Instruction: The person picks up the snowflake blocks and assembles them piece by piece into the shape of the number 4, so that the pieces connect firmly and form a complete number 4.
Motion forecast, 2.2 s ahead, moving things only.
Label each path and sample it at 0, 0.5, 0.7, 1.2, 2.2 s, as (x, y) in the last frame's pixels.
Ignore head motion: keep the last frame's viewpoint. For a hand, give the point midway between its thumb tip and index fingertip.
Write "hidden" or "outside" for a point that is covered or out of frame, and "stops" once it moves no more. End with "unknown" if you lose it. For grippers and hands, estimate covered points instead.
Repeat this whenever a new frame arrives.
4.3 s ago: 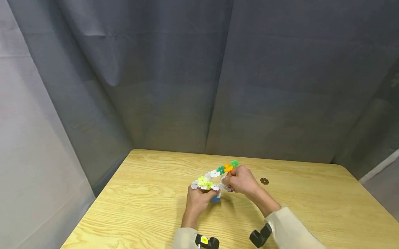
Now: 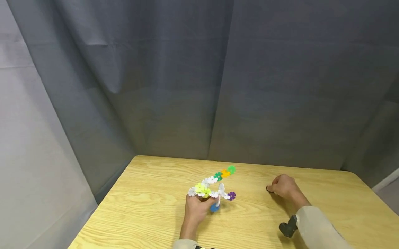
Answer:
brown snowflake block: (269, 188) (269, 188) (269, 188) (268, 190) (257, 187)
right hand: (275, 188) (275, 189) (275, 190) (274, 189) (265, 188)

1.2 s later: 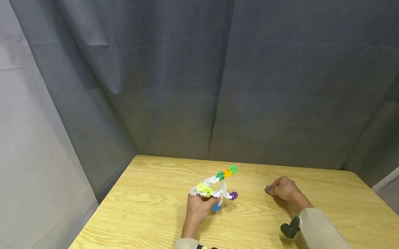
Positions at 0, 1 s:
brown snowflake block: (269, 190) (257, 186)
right hand: (274, 188) (266, 187)

